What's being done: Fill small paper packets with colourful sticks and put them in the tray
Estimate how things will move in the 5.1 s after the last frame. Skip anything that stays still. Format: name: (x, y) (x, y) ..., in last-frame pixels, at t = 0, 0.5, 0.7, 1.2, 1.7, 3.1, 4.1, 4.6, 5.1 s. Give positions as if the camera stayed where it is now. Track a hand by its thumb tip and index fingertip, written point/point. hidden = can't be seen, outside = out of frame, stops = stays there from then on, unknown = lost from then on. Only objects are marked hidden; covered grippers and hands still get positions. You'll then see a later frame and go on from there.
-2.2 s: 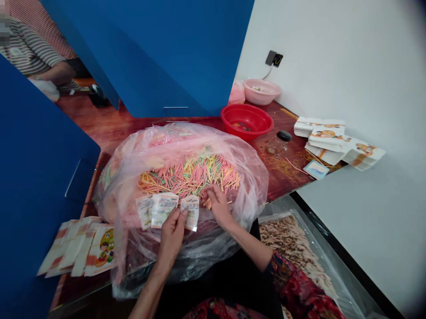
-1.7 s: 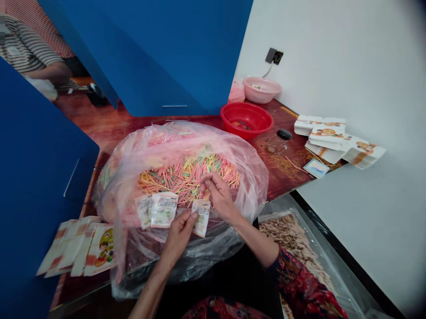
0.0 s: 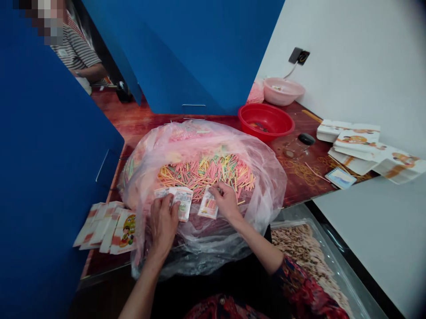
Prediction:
small printed white packet: (181, 202) (181, 202) (181, 208) (188, 206) (183, 204) (203, 189) (214, 201) (197, 198) (193, 199)
bunch of colourful sticks: hidden hidden hidden hidden hidden (213, 201) hidden hidden (236, 201)
left hand: (176, 202)/(174, 196) (171, 198)/(170, 200) (177, 202)/(176, 203) (185, 203)/(186, 212) (181, 202)/(183, 208) (205, 188)/(208, 192) (213, 195)/(215, 197) (198, 195)/(198, 196) (193, 196)/(193, 198)
right hand: (210, 188)/(211, 193) (203, 189)/(201, 184) (188, 196)/(187, 195) (208, 180)/(207, 182) (209, 175)/(207, 177) (208, 206)/(210, 209) (198, 216)/(207, 218) (229, 196)/(234, 195) (231, 193)/(232, 195)

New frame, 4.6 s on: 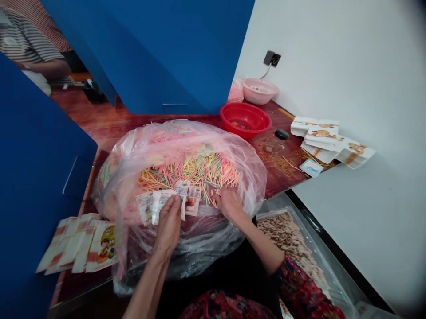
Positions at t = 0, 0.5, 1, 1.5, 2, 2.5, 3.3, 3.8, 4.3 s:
small printed white packet: (182, 199) (179, 200) (179, 201) (183, 205) (198, 210) (202, 215) (201, 211) (194, 203) (196, 214)
bunch of colourful sticks: hidden (223, 198) (222, 199) (207, 199) (217, 193) (209, 192) (201, 194) (195, 206) (196, 219)
left hand: (183, 196)/(183, 198) (178, 198)/(179, 199) (181, 199)/(181, 200) (185, 203)/(185, 205) (197, 209)/(198, 213) (201, 210)/(203, 215) (198, 207)/(202, 209) (192, 204)/(191, 199) (192, 216)/(194, 215)
right hand: (216, 194)/(221, 192) (217, 191)/(218, 193) (218, 185)/(222, 189) (204, 201)/(203, 202) (216, 178)/(219, 180) (211, 179)/(210, 182) (205, 186)/(200, 193) (197, 195)/(198, 193) (194, 209)/(195, 208)

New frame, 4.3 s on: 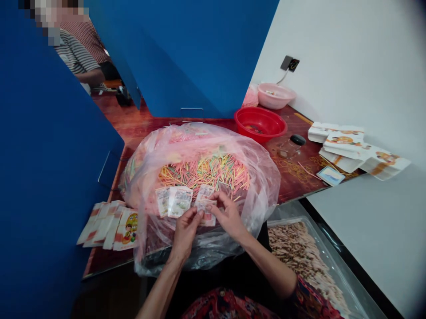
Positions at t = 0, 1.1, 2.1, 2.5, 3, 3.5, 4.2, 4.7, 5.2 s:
small printed white packet: (207, 212) (211, 202) stops
small printed white packet: (180, 201) (180, 201) (204, 203) (204, 204) (207, 204) (206, 208) (205, 206) (203, 205) (203, 203)
bunch of colourful sticks: (208, 215) (209, 204) stops
left hand: (205, 211)/(207, 210) (172, 201)/(171, 204) (199, 204)/(200, 206) (200, 204)/(200, 205) (203, 204)/(203, 206) (203, 206)/(203, 208) (203, 206)/(202, 208) (201, 205)/(200, 207) (201, 201)/(200, 202)
right hand: (208, 204)/(209, 204) (205, 195)/(204, 188) (238, 182)/(236, 186) (250, 183)/(244, 182) (245, 180)/(242, 180) (247, 181)/(245, 180) (243, 181)/(238, 180) (248, 173)/(244, 174) (228, 183)/(231, 183)

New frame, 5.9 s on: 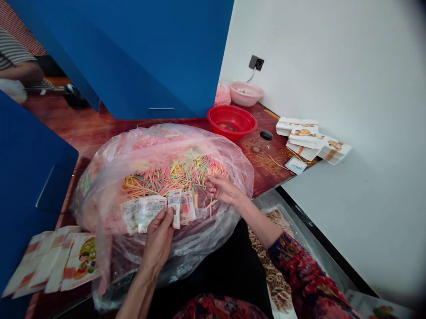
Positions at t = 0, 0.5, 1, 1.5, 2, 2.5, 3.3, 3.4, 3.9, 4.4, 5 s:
small printed white packet: (174, 210) (172, 213) (176, 213) (183, 184) (177, 180) (171, 195) (194, 211) (194, 211) (194, 213) (192, 213) (180, 211)
bunch of colourful sticks: (211, 188) (214, 200) (209, 202) (202, 206) (203, 193) (202, 193) (202, 186) (201, 187) (198, 191) (193, 193) (179, 213)
left hand: (176, 209)/(175, 208) (174, 213)/(174, 212) (177, 214)/(177, 213) (183, 186)/(185, 187) (181, 182)/(182, 183) (174, 195)/(175, 196) (190, 212)/(190, 209) (190, 212)/(190, 210) (190, 213)/(192, 211) (188, 212)/(190, 208) (176, 211)/(179, 206)
right hand: (206, 179)/(210, 181) (214, 204)/(210, 205) unknown

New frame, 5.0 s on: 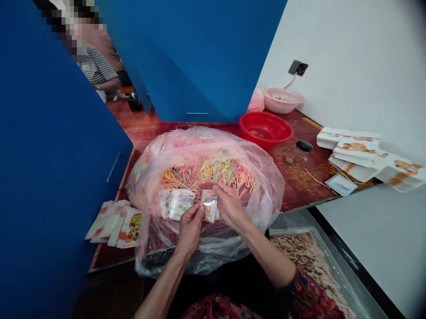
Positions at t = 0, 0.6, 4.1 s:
small printed white packet: (181, 204) (181, 204) (189, 207)
left hand: (206, 205)/(208, 202) (200, 204)/(199, 200) (188, 204)/(191, 204)
right hand: (212, 185)/(207, 187) (217, 175)/(215, 175) unknown

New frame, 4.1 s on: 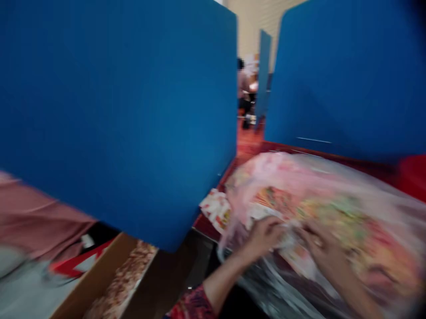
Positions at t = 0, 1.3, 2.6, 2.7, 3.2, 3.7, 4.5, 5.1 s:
small printed white packet: (289, 234) (292, 238) (294, 238) (296, 240) (311, 255) (315, 259) stops
bunch of colourful sticks: hidden hidden (357, 259) (355, 258) (360, 252) (339, 245) (343, 251) (334, 247)
left hand: (286, 230)/(288, 232) (286, 230)/(283, 236) (291, 233)/(286, 238) (294, 234)/(288, 237) (304, 246)/(301, 247) (307, 249)/(306, 255) (302, 245)/(301, 256) (306, 248)/(307, 254)

